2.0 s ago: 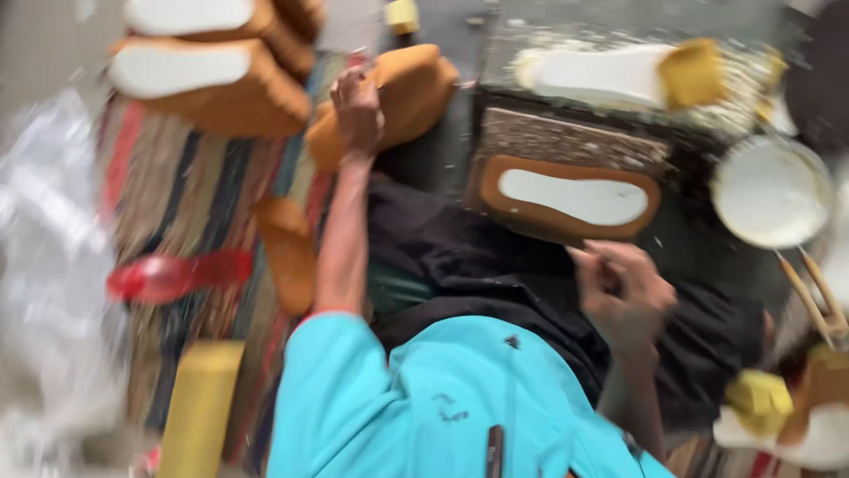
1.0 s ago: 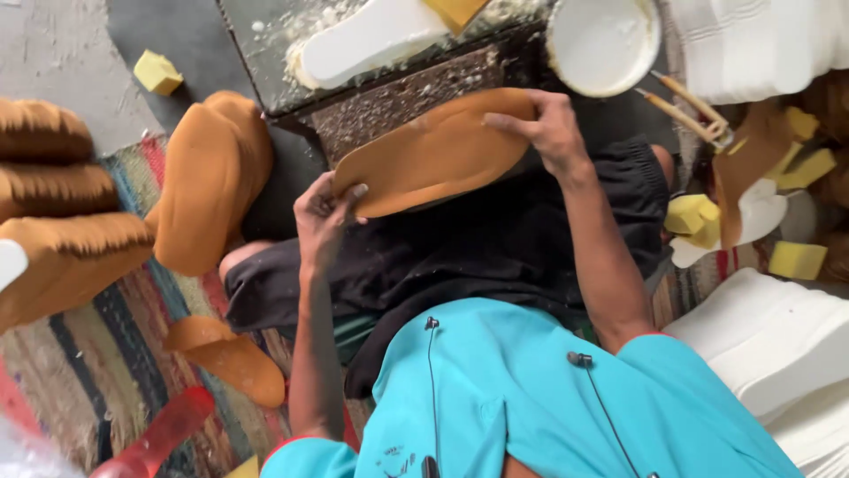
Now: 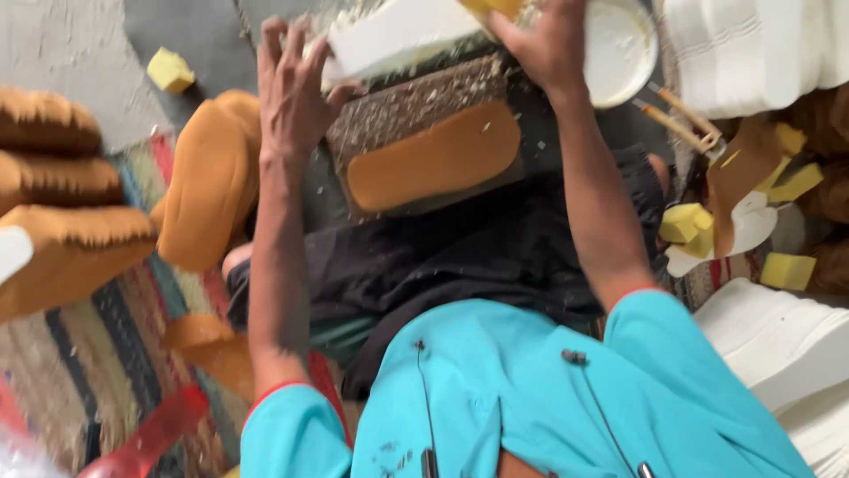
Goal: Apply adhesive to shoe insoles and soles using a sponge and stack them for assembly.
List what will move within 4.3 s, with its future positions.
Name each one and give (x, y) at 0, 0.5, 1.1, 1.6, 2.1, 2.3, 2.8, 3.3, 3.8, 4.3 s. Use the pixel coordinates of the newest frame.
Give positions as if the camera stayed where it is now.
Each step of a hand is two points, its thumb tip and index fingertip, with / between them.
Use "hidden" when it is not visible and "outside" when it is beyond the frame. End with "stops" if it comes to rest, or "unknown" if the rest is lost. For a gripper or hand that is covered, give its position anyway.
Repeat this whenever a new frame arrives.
yellow glue sponge: (555, 15) (605, 14) outside outside (389, 72) (396, 9) outside (440, 6) stops
white foam insole: (402, 33) (402, 33) (402, 33) (402, 33) (402, 33) (402, 33) outside (367, 149) (430, 147) (427, 152)
left hand: (354, 92)/(329, 57) (327, 89)/(315, 67) (341, 86)/(336, 71) unknown

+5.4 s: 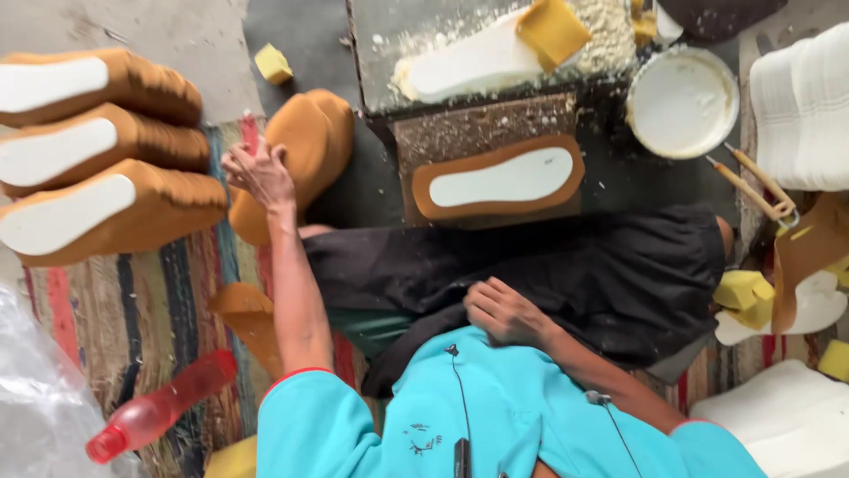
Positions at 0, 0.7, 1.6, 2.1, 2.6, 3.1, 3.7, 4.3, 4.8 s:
yellow glue sponge: (552, 32) (552, 32) (552, 32) (605, 42) (651, 50) (718, 99) (498, 40) (614, 18) (452, 109)
brown sole sheet: (281, 166) (498, 245) (508, 172) (493, 178) (517, 171) stops
left hand: (278, 144)/(267, 139) (425, 247)/(439, 222) (428, 194)/(423, 179) (413, 188)/(403, 183) (442, 104)/(431, 80) (429, 117)/(428, 92) (432, 105)/(444, 94) (449, 96)/(433, 92) unknown
right hand: (488, 315)/(484, 312) (540, 238)/(542, 221) (558, 154)/(570, 150) (548, 163)/(579, 151) (611, 58)/(628, 42) (687, 130)/(715, 124) (498, 68)/(494, 46) (582, 42)/(583, 24) (443, 138)/(451, 110)

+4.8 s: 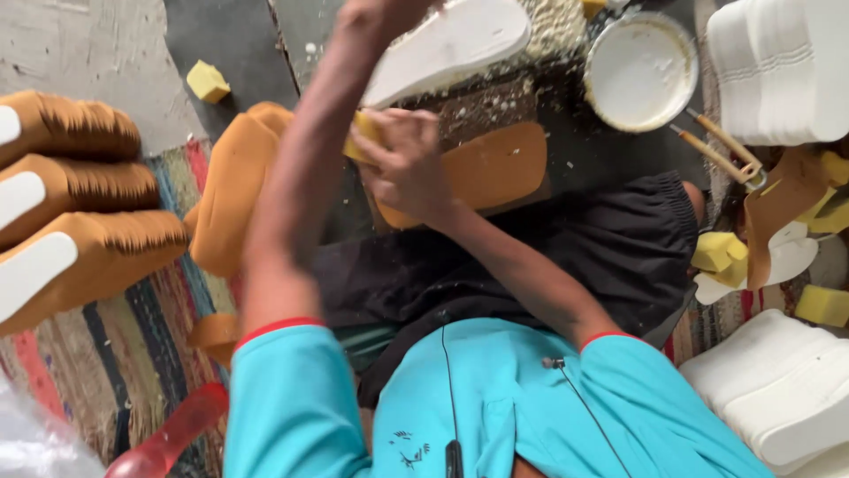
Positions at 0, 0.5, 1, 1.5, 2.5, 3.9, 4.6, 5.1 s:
yellow glue sponge: (363, 137) (506, 54) (481, 58) (453, 59) stops
brown sole sheet: (233, 194) (233, 194) (233, 194) (233, 194) (233, 194) (233, 194) (221, 188) (433, 255)
white foam insole: (444, 46) (444, 46) (373, 137) (424, 242) (448, 189) (442, 180) stops
right hand: (371, 158)/(372, 129) (508, 94)/(507, 60) (473, 107)/(489, 63) (495, 198)/(496, 175) (514, 187)/(494, 175) (603, 187)/(606, 184) (500, 216)/(515, 208) (486, 229)/(482, 216)

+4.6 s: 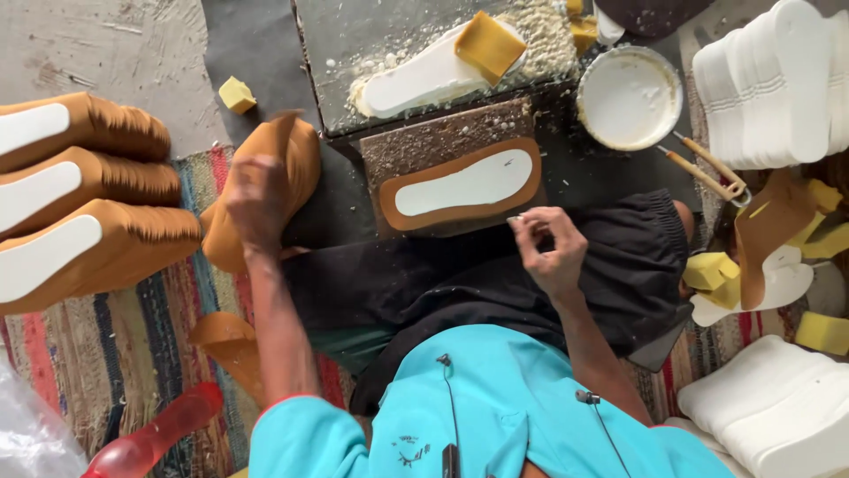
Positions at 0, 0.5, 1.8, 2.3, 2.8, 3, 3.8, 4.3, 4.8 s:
yellow glue sponge: (490, 46) (490, 46) hidden (632, 96) (436, 56) (556, 57) (372, 100) (440, 95) (491, 61)
brown sole sheet: (263, 173) (453, 252) (467, 184) stops
white foam insole: (424, 77) (424, 77) (424, 77) (424, 77) (424, 77) (424, 77) (424, 77) (424, 77) (392, 86)
left hand: (293, 174)/(288, 170) (398, 284)/(402, 254) (396, 126)/(379, 98) (396, 121)/(381, 98) (385, 123)/(391, 106) (395, 126)/(393, 111) unknown
right hand: (519, 220)/(534, 213) (503, 236)/(500, 223) unknown

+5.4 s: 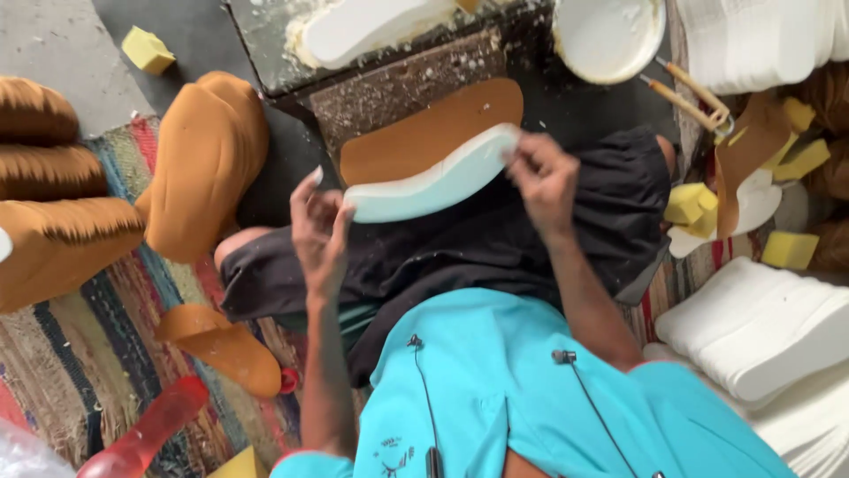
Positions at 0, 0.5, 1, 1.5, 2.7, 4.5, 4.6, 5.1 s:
yellow glue sponge: (468, 4) (468, 4) (468, 4) (468, 4) (468, 4) outside outside outside
brown sole sheet: (192, 171) (192, 171) (192, 171) (192, 171) (181, 130) (432, 132) stops
white foam insole: (431, 186) (423, 142) (433, 139) (434, 144) (419, 138) hidden hidden hidden
left hand: (347, 196)/(319, 169) (354, 168)/(322, 150) (368, 167)/(340, 150) (373, 171)/(366, 135) (228, 159)/(220, 151) (345, 56)/(322, 29) (337, 58)/(313, 31) (326, 71)/(311, 34)
right hand: (507, 146)/(509, 135) (484, 109)/(509, 85) (502, 147)/(463, 117) (487, 172)/(436, 142) (444, 267)/(436, 268) outside (605, 2)/outside (605, 23)/(619, 0)

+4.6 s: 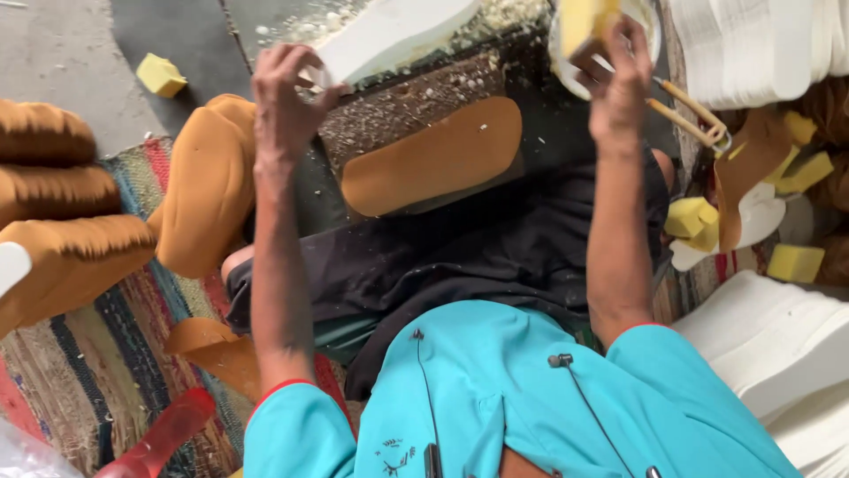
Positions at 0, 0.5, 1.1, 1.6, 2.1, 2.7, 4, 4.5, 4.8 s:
yellow glue sponge: (585, 27) (605, 35) (427, 5) outside outside (480, 24) (442, 21) stops
white foam insole: (391, 32) (391, 32) (391, 32) (391, 32) (391, 32) (391, 32) (438, 151) (523, 88) (535, 99)
left hand: (343, 94)/(320, 70) (332, 106)/(319, 73) (321, 98)/(326, 81) (338, 86)/(330, 74) unknown
right hand: (596, 40)/(605, 18) (600, 56)/(612, 35) (435, 35)/(424, 19) (475, 6)/(477, 8) (340, 138)/(330, 113) (486, 62)/(490, 31) (503, 114)/(517, 94) (588, 94)/(605, 71) (627, 104)/(644, 83)

